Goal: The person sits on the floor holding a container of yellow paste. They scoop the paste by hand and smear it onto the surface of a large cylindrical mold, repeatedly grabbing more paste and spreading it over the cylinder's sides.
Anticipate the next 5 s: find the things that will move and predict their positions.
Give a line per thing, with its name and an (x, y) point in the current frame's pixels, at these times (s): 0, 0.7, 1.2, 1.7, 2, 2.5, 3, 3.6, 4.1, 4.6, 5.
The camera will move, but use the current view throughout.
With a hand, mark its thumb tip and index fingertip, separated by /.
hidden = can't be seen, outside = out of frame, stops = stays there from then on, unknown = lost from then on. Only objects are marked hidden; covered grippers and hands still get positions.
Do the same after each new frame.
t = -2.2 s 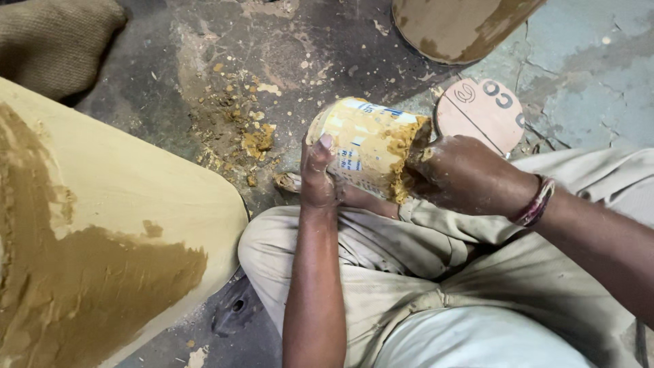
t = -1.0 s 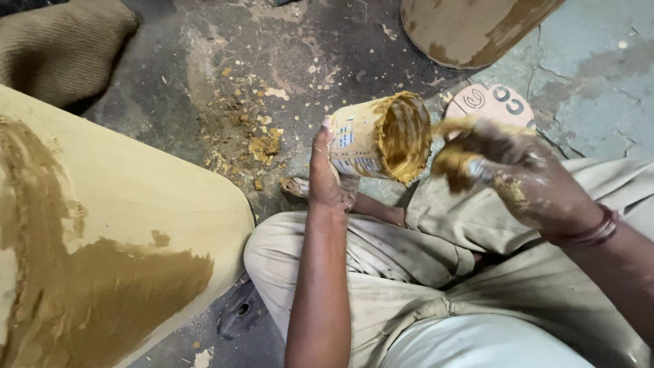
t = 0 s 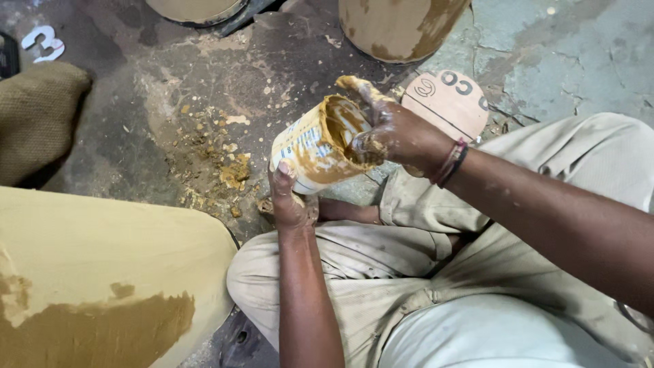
white plastic tub of yellow paste: (323, 145) (323, 161) (327, 165) (323, 141) (314, 129) (311, 125) (311, 129) (315, 131) (310, 135) stops
left hand: (286, 170)/(292, 138) (280, 171)/(297, 143) (289, 174)/(303, 147) (277, 163)/(295, 134) (267, 152)/(284, 126) (258, 148)/(283, 119) (259, 146)/(283, 121) (268, 142)/(291, 115) (266, 142)/(290, 110) (264, 142)/(294, 110) (264, 146)/(296, 111)
right hand: (351, 148)/(340, 87) (355, 140)/(356, 124) (356, 138)/(360, 125) (390, 131)/(402, 82) (417, 113)/(432, 95) (438, 89)/(429, 79) outside outside outside outside outside

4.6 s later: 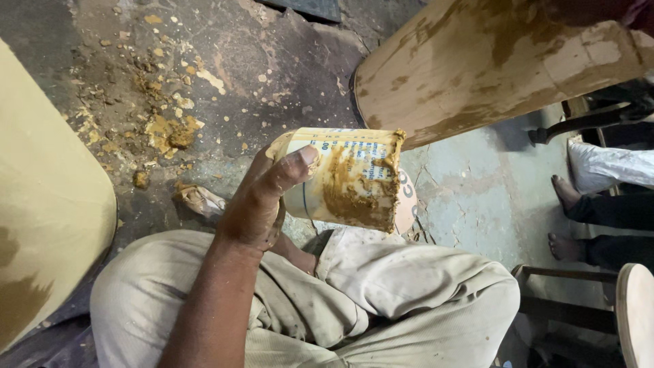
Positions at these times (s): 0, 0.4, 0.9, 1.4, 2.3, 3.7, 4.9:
white plastic tub of yellow paste: (340, 178) (342, 181) (346, 185) (346, 189) (350, 197) (353, 205) (327, 166)
left hand: (306, 157)/(325, 140) (307, 162)/(331, 143) (318, 166)/(339, 148) (316, 170)/(338, 152) (326, 176)/(325, 148) (328, 187)/(335, 161) (288, 157)/(308, 136)
right hand: (550, 29)/(561, 22) (552, 30)/(561, 23) (573, 26)/(581, 23) (507, 90)/(527, 24) (499, 95)/(525, 85) (497, 111)/(505, 60) (471, 134)/(473, 85)

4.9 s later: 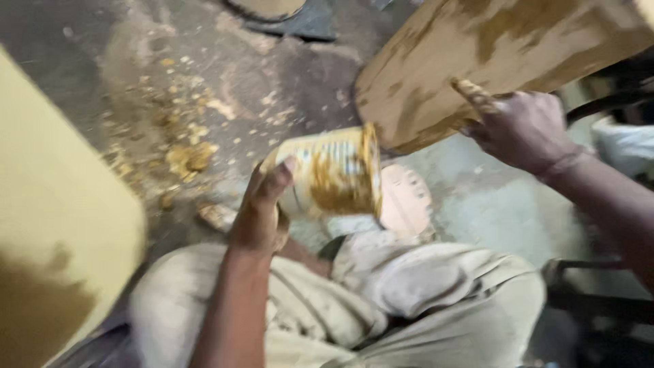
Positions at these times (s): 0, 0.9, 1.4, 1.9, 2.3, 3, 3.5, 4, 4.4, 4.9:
white plastic tub of yellow paste: (325, 174) (304, 191) (282, 186) (283, 199) (299, 173) (292, 157) (305, 159) (316, 166) stops
left hand: (286, 169)/(308, 149) (253, 195)/(270, 161) (230, 184)/(260, 158) (242, 193)/(266, 168) (243, 174)/(266, 155) (228, 158)/(259, 137) (243, 155)/(271, 139) (256, 158)/(275, 149) (259, 160)/(283, 149) (264, 161)/(280, 150)
right hand: (466, 129)/(461, 83) (338, 212)/(336, 158) (316, 180)/(334, 180) (331, 163)/(346, 109) (379, 190)/(420, 125) (469, 161)/(461, 148) (501, 93)/(505, 45) (511, 84)/(525, 86) (513, 83)/(521, 53) (504, 82)/(502, 53)

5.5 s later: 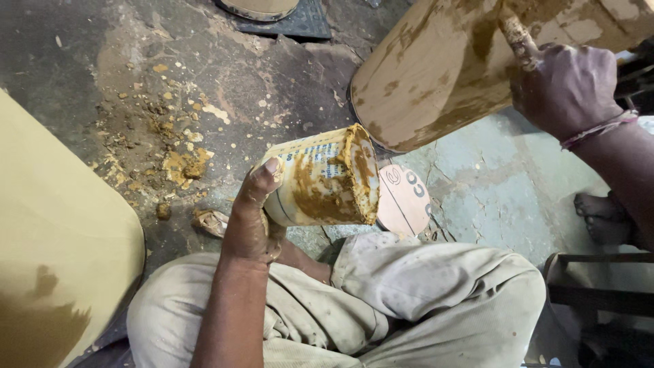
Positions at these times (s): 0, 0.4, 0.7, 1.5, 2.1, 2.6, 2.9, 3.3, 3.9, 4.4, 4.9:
white plastic tub of yellow paste: (321, 178) (322, 181) (322, 182) (322, 184) (325, 187) (325, 189) (326, 191) (327, 191) (325, 193) stops
left hand: (268, 167)/(288, 154) (270, 168)/(291, 153) (272, 169)/(291, 153) (276, 171)/(294, 155) (279, 173)/(301, 155) (282, 176)/(304, 153) (282, 175)/(301, 158) (283, 177)/(306, 156) (283, 176)/(309, 157) (284, 181)/(310, 158) (287, 180)/(310, 158)
right hand: (512, 74)/(523, 61) (497, 73)/(524, 86) (494, 77)/(523, 96) (495, 85)/(533, 91) (495, 77)/(533, 69) (496, 73)/(524, 78) (485, 88)/(500, 83) (503, 92)/(539, 90) (501, 97)/(522, 86) (518, 100)/(545, 94) (534, 79)/(566, 63)

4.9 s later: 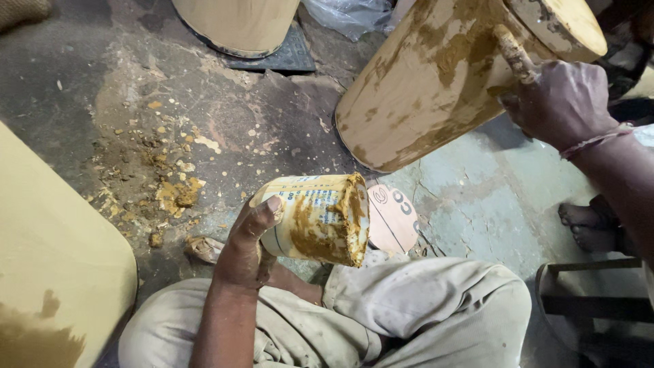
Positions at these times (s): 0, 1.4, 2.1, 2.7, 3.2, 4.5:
left hand: (273, 204)/(296, 182) (275, 209)/(293, 184) (278, 208)/(296, 186) (279, 210)/(292, 187) (278, 211)/(293, 188) (244, 220)/(261, 187)
right hand: (496, 102)/(523, 88) (486, 103)/(518, 100) (482, 119)/(509, 115) (475, 102)/(487, 45) (450, 115)/(453, 70) (412, 231)/(402, 187)

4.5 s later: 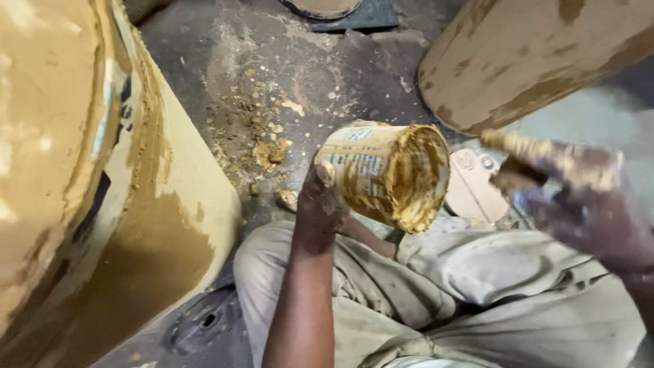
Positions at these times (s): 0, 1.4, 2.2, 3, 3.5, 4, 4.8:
white plastic tub of yellow paste: (381, 174) (362, 154) (374, 150) (381, 159) (383, 160) (392, 168) (392, 167)
left hand: (328, 172)/(343, 144) (316, 155)/(333, 129) (323, 148)/(343, 132) (344, 147)/(359, 123) (346, 146)/(367, 124) (353, 154)/(371, 133) (358, 152)/(383, 131)
right hand: (503, 191)/(495, 143) (541, 216)/(442, 174) (623, 90)/(635, 4) outside unknown

